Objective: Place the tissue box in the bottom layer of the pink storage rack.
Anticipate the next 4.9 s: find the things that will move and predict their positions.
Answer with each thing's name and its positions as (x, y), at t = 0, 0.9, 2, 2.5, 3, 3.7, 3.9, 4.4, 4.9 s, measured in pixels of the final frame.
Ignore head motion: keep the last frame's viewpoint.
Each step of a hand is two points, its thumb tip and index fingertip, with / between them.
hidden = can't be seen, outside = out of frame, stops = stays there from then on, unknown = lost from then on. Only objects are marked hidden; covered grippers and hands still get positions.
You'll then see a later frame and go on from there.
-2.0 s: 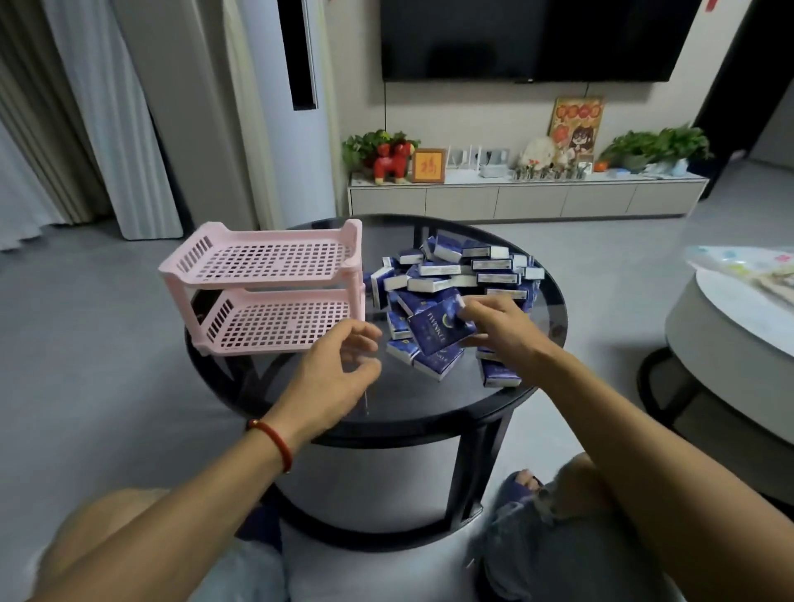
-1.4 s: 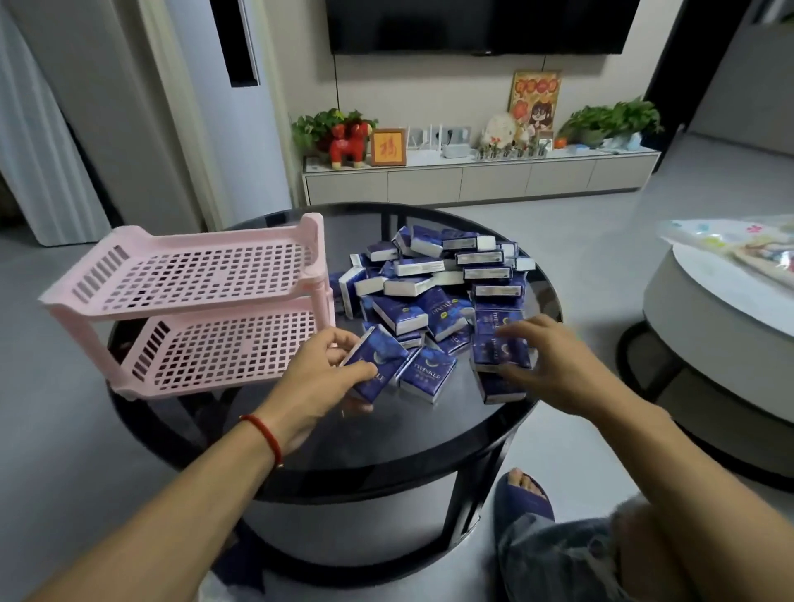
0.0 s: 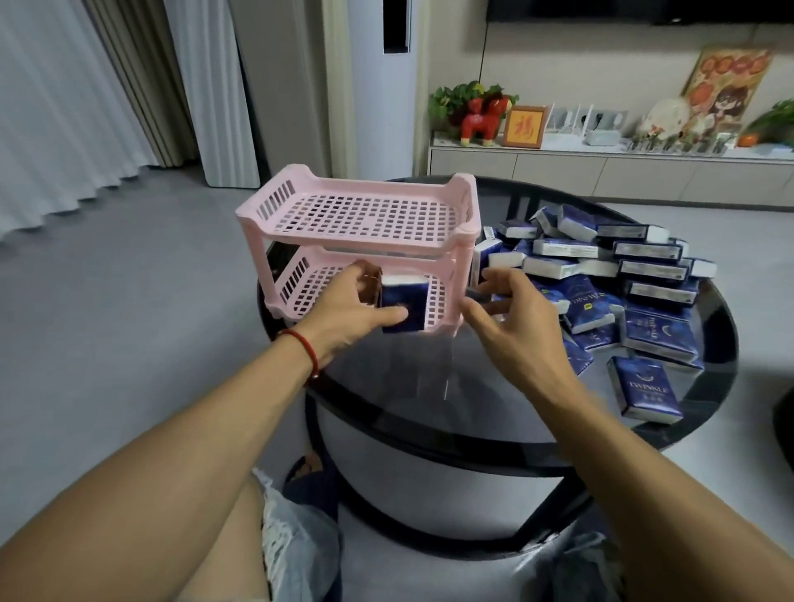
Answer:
blue tissue pack: (404, 305) (430, 273) stops
blue tissue pack: (574, 355) (574, 355) hidden (555, 397) (555, 383) (493, 335) (470, 346) (408, 276) (428, 270)
blue tissue pack: (645, 389) (645, 389) (645, 389) (645, 389) (640, 381) (486, 364) (467, 374) (411, 302) (427, 295)
left hand: (405, 315)/(388, 279) (427, 291)/(423, 259) (410, 289)/(400, 261) (511, 386)/(495, 373) (542, 386)/(538, 341) (466, 378)/(470, 320) (459, 391)/(456, 339) (407, 312)/(392, 272) (421, 303)/(411, 268)
right hand: (462, 297)/(478, 275) (453, 290)/(458, 293) (508, 320)/(506, 321) (530, 417)/(557, 381) (623, 395)/(661, 379) (487, 368)/(504, 308) (464, 371)/(470, 322) (466, 310)/(478, 287) (449, 302)/(454, 290)

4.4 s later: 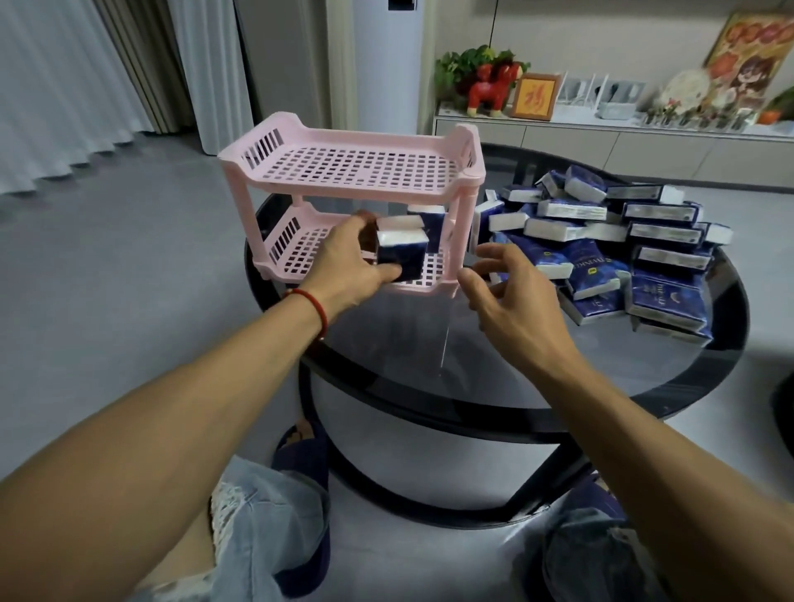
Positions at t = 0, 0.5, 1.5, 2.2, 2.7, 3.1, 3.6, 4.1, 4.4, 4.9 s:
blue tissue pack: (399, 225) (422, 223) (427, 213) stops
blue tissue pack: (402, 254) (420, 252) (428, 241) (439, 230) stops
blue tissue pack: (542, 257) (542, 257) (542, 257) (527, 260) (535, 288) (455, 297) (442, 283) (444, 296) (430, 293) (436, 294)
blue tissue pack: (514, 284) (514, 284) (514, 284) (514, 284) (518, 281) (521, 279) (520, 286) (492, 293) (457, 302) (439, 325)
left hand: (400, 271)/(385, 228) (415, 265)/(406, 228) (421, 261)/(414, 235) (417, 264)/(408, 237) (502, 280)/(487, 254) (441, 303)/(456, 276) (433, 298)/(433, 255) (436, 313)/(444, 266) (455, 321)/(429, 271) (429, 349)/(423, 289)
right hand: (461, 266)/(476, 243) (444, 260)/(450, 249) (449, 280)/(453, 247) (551, 286)/(537, 246) (563, 262)/(531, 258) (557, 287)/(546, 254) (555, 259)/(526, 267) (519, 277)/(495, 292) (476, 300)/(464, 324) (436, 336)/(443, 301)

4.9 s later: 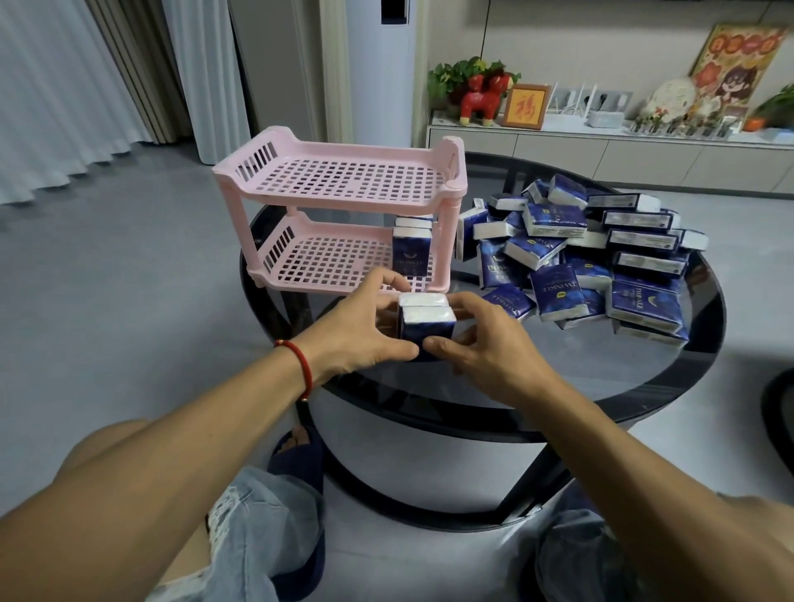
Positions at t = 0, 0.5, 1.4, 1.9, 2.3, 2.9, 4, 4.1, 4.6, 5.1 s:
blue tissue pack: (423, 300) (392, 237) (412, 237) (414, 239) (414, 239) hidden hidden hidden hidden hidden
blue tissue pack: (427, 330) (397, 266) (410, 264) (411, 267) (409, 248) stops
blue tissue pack: (507, 302) hidden hidden (496, 307) (484, 307) (406, 265) (401, 267) (400, 266) (411, 272) (411, 272)
left hand: (417, 353)/(412, 296) (393, 281)/(379, 240) (409, 278)/(402, 246) (418, 283)/(409, 243) (384, 278)/(370, 244) (376, 266)/(389, 241) (402, 293)/(403, 240) (402, 292)/(404, 241) (390, 297)/(388, 248) (484, 329)/(493, 301)
right hand: (424, 341)/(432, 307) (458, 289)/(462, 270) (439, 301)/(450, 266) (503, 315)/(487, 295) (523, 291)/(494, 293) (466, 287)/(456, 269) (412, 291)/(423, 253) (411, 291)/(416, 255) (465, 298)/(464, 255) (582, 295)/(576, 271)

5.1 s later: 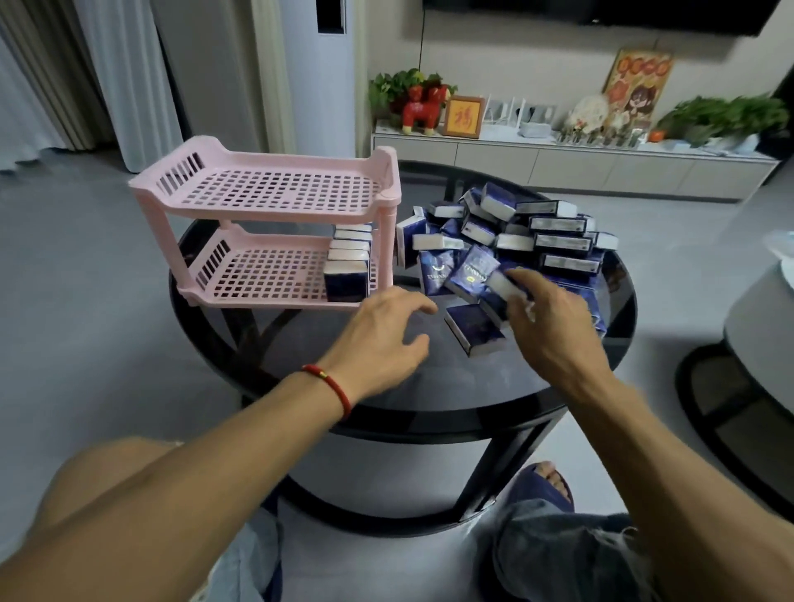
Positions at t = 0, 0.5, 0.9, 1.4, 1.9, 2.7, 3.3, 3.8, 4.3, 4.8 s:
blue tissue pack: (474, 329) (484, 314) (437, 319) (371, 304) (296, 260) hidden hidden hidden hidden hidden
blue tissue pack: (505, 293) (555, 311) (475, 325) (372, 336) (302, 293) (318, 251) stops
pink two-tier storage rack: (277, 223) (277, 223) (277, 223) (277, 223) (277, 223) (288, 239) stops
blue tissue pack: hidden hidden hidden (507, 306) (507, 306) (507, 306) (507, 306) (507, 306) (479, 318) (453, 330)
left hand: (424, 334)/(432, 306) (479, 288)/(461, 320) (436, 267)/(445, 317) (377, 356)/(375, 297) (314, 308)/(298, 265) (327, 257)/(307, 230) (328, 265)/(318, 243) (321, 266)/(290, 240) (312, 299)/(308, 271) (437, 331)/(448, 292)
right hand: (513, 296)/(506, 274) (586, 279)/(556, 295) (480, 304)/(475, 293) (367, 335)/(380, 295) (386, 271)/(402, 244) (399, 270)/(394, 272) (399, 272)/(394, 274) (400, 271)/(396, 273) (457, 318)/(455, 280) (477, 304)/(452, 308)

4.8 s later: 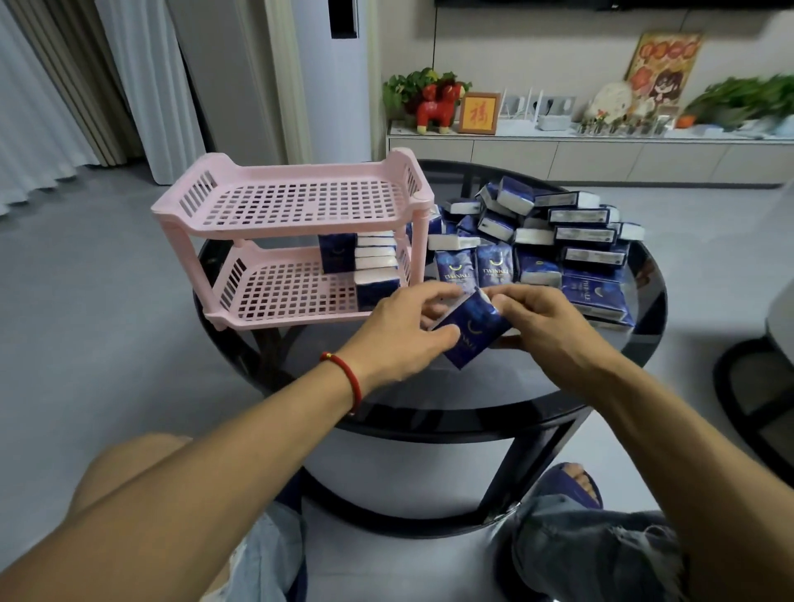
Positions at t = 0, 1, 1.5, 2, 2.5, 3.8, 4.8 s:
blue tissue pack: (471, 328) (435, 323) (428, 322) (370, 288) (306, 253) (339, 236) (338, 237)
blue tissue pack: (594, 295) (475, 322) (429, 351) (374, 323) (314, 282) (339, 261) (338, 258)
left hand: (455, 329)/(465, 289) (442, 311)/(446, 295) (411, 366)/(415, 318) (368, 338)/(362, 291) (314, 292)/(292, 259) (351, 274)/(335, 242) (357, 298)/(346, 294)
right hand: (495, 301)/(469, 305) (486, 350)/(482, 328) (431, 367)/(439, 298) (410, 314)/(419, 281) (409, 270)/(417, 258) (411, 267)/(414, 269) (580, 308)/(588, 281)

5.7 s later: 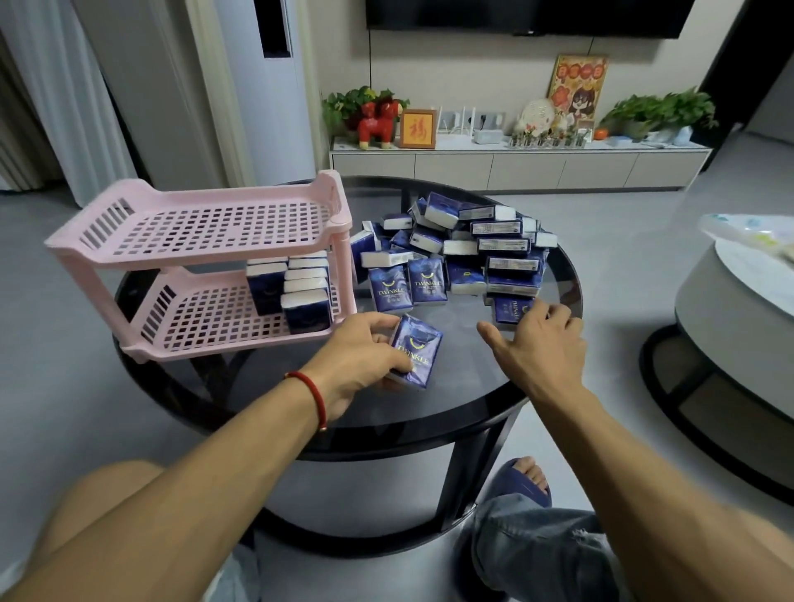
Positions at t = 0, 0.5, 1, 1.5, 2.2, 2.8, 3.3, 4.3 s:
blue tissue pack: (416, 350) (396, 348) (343, 326) (301, 329) (233, 281) (264, 278) stops
blue tissue pack: (512, 310) (464, 334) (347, 357) (318, 360) (253, 305) (270, 305) (269, 307) (261, 312)
blue tissue pack: (390, 288) (390, 288) (390, 288) (390, 288) (390, 288) (390, 288) (390, 288) (362, 350)
left hand: (406, 369)/(411, 333) (392, 367)/(393, 314) (351, 375)/(341, 319) (314, 374)/(303, 326) (253, 314)/(226, 279) (271, 322)/(259, 286) (272, 324)/(261, 287) (331, 351)/(341, 358)
right hand: (483, 322)/(536, 317) (449, 363)/(478, 313) (357, 382)/(355, 295) (326, 361)/(325, 305) (345, 300)/(358, 268) (340, 312)/(346, 285) (365, 318)/(373, 303) (351, 363)/(357, 356)

